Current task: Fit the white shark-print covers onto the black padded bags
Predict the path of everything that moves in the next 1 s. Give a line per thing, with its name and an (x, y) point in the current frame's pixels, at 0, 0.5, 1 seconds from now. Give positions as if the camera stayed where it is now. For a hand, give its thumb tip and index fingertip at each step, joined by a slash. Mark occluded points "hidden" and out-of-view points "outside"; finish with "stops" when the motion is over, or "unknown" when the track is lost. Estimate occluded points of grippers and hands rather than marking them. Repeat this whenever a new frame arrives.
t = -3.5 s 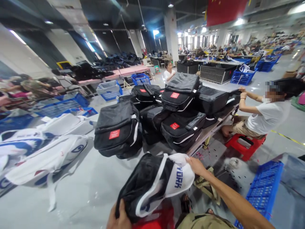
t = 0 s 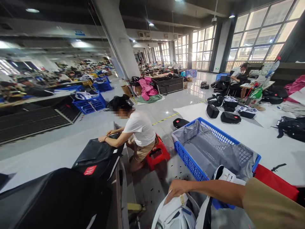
black-lined white shark-print bag: hidden (183, 222) outside

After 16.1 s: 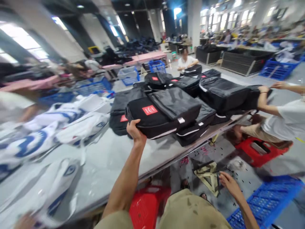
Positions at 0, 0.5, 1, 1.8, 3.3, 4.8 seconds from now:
black-lined white shark-print bag: (163, 113) (126, 171) (143, 157) (148, 146) (152, 141) (152, 147)
left hand: (139, 120)/(138, 120) (90, 191)/(83, 196) (150, 148)/(142, 151) (148, 141)/(141, 139) (148, 138)/(140, 136) (147, 139)/(145, 134)
right hand: (221, 176)/(219, 174) (204, 177)/(203, 176) (159, 165)/(159, 149) (155, 149)/(159, 136) (157, 173)/(142, 171) (152, 140)/(157, 126)

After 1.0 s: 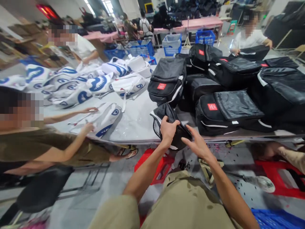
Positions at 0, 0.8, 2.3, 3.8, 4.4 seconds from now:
black-lined white shark-print bag: (171, 126) (178, 119) (182, 116) (182, 121) (180, 117)
left hand: (179, 122)/(171, 121) (179, 115)/(174, 110) (180, 112)/(173, 107) (181, 112)/(180, 107) (179, 130)/(175, 122)
right hand: (183, 139)/(186, 126) (183, 124)/(189, 114) (182, 145)/(171, 137) (184, 115)/(192, 104) (185, 113)/(193, 102)

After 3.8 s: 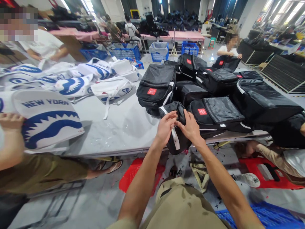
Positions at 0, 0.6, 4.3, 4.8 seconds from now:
black-lined white shark-print bag: (176, 127) (174, 123) (177, 138) (195, 159)
left hand: (176, 119)/(175, 113) (174, 137)/(168, 128) (170, 149)/(176, 148) (182, 166)/(192, 168)
right hand: (178, 121)/(185, 110) (179, 119)/(186, 108) (182, 138)/(180, 128) (217, 168)/(219, 161)

